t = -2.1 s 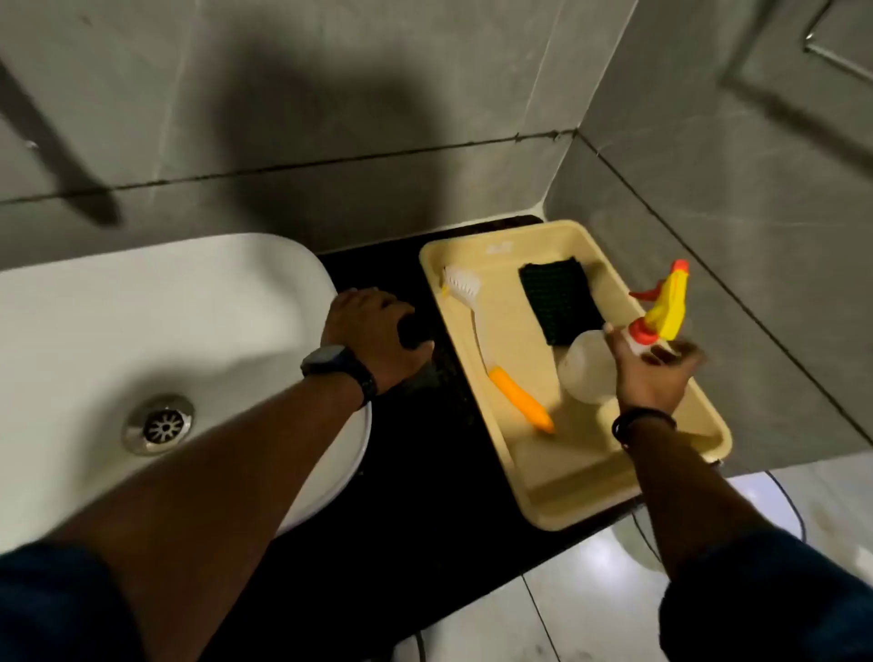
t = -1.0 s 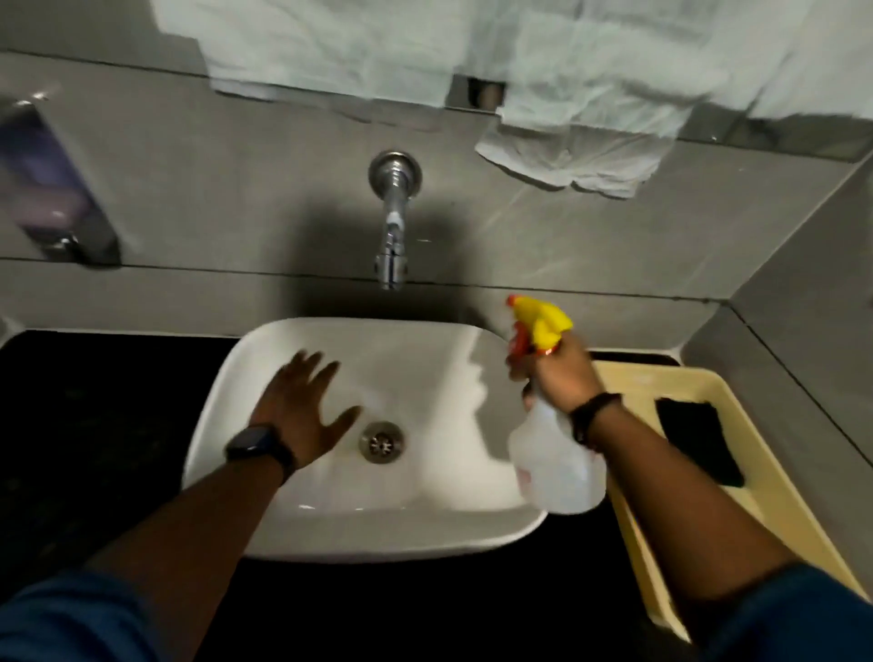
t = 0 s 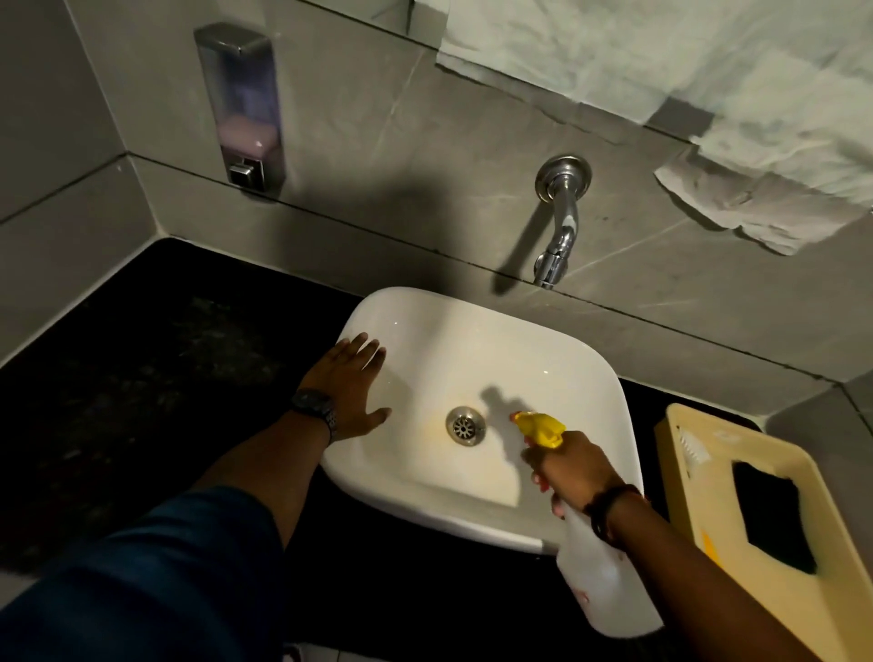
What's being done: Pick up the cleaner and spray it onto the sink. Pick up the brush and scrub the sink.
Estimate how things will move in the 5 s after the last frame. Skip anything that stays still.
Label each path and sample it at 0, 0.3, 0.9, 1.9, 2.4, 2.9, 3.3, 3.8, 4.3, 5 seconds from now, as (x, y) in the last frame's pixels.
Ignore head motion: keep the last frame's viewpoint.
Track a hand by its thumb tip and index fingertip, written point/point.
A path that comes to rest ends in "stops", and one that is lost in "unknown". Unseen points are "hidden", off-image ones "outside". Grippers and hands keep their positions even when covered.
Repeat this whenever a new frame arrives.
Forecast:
spray bottle with yellow and red trigger: (589, 543) (543, 515) (572, 514) (811, 570) (818, 598) (832, 602) stops
white scrub brush with orange handle: (704, 530) (704, 530) (704, 530) (704, 530) (704, 530) (699, 519) (768, 490) (563, 417) (546, 416) (461, 424)
left hand: (393, 402)/(383, 341) (393, 402)/(382, 340) (390, 401)/(381, 341) (681, 472)/(663, 426) (670, 466)/(668, 420) (671, 469)/(670, 421) (662, 458)/(651, 399) (407, 379)/(376, 325) (390, 382)/(371, 330) (388, 377)/(370, 331)
right hand: (525, 456)/(521, 465) (493, 424)/(492, 440) (526, 430)/(523, 441) outside outside (703, 544)/(719, 541) (779, 483)/(763, 522) (571, 412)/(578, 451) (544, 414)/(571, 441) (462, 428)/(479, 427)

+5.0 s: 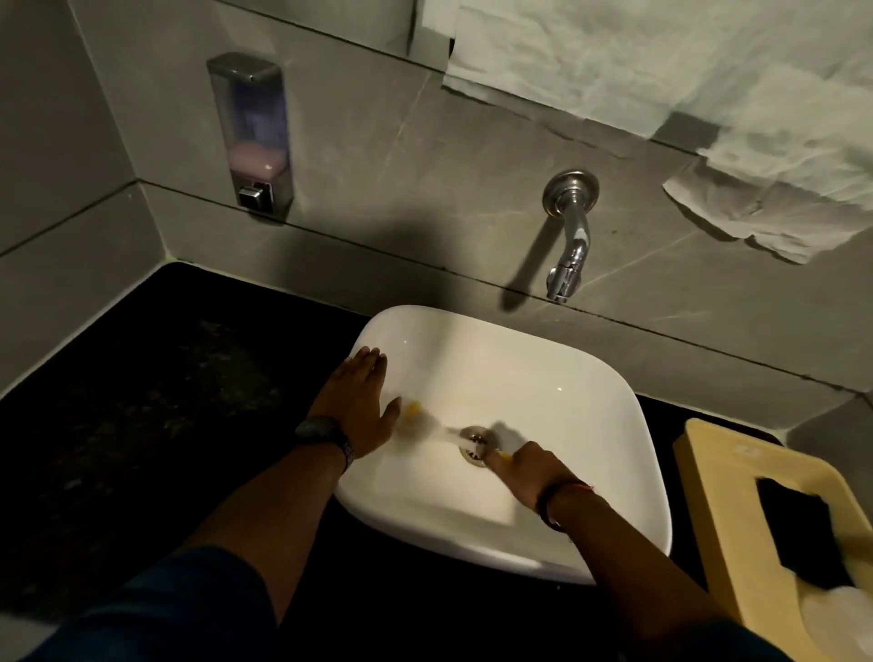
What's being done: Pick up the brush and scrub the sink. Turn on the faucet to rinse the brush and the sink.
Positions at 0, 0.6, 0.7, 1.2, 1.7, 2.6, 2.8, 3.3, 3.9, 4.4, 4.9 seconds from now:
white scrub brush with orange handle: (475, 445) (497, 491) (512, 440) (587, 480) (487, 454) (501, 465) (582, 445) (539, 416) (629, 379) (622, 370) (652, 366)
left hand: (398, 397)/(379, 351) (400, 401)/(382, 352) (400, 400)/(382, 352) (399, 400)/(381, 352) (399, 399)/(381, 352) (398, 394)/(382, 348) (398, 404)/(385, 359) (526, 267)/(539, 286) (554, 258)/(566, 269) (580, 277)/(566, 268) (579, 276)/(568, 266)
right hand: (476, 449)/(493, 448) (512, 476)/(548, 500) (514, 439)/(547, 461) (580, 486)/(612, 512) (487, 452)/(513, 462) (519, 452)/(554, 471) (581, 444)/(613, 475) (551, 418)/(603, 453) (635, 378)/(683, 432) (635, 369)/(658, 391) (657, 355)/(706, 412)

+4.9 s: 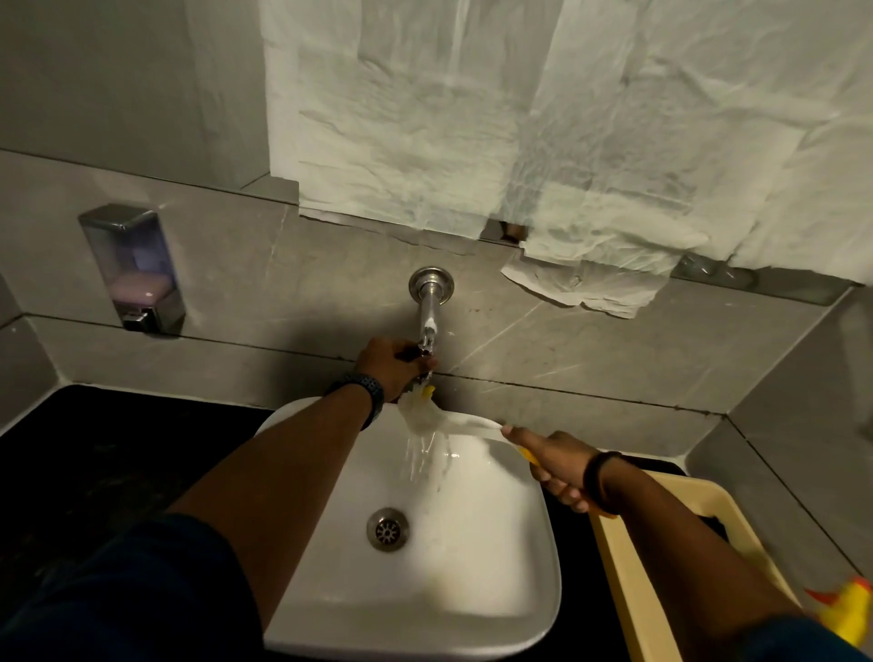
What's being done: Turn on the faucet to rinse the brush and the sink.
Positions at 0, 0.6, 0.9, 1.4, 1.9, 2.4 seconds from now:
white scrub brush with orange handle: (491, 435) (488, 444) (517, 435) (534, 425) (525, 443) (645, 501)
left hand: (434, 359)/(428, 351) (443, 362)/(415, 349) (436, 361)/(437, 310) (435, 358)/(436, 309) (433, 356)/(436, 309) (533, 452)/(523, 396)
right hand: (502, 422)/(544, 469) (496, 446)/(543, 475) (526, 450)/(574, 469) (548, 447)/(600, 468) (540, 456)/(595, 476) (649, 522)/(666, 540)

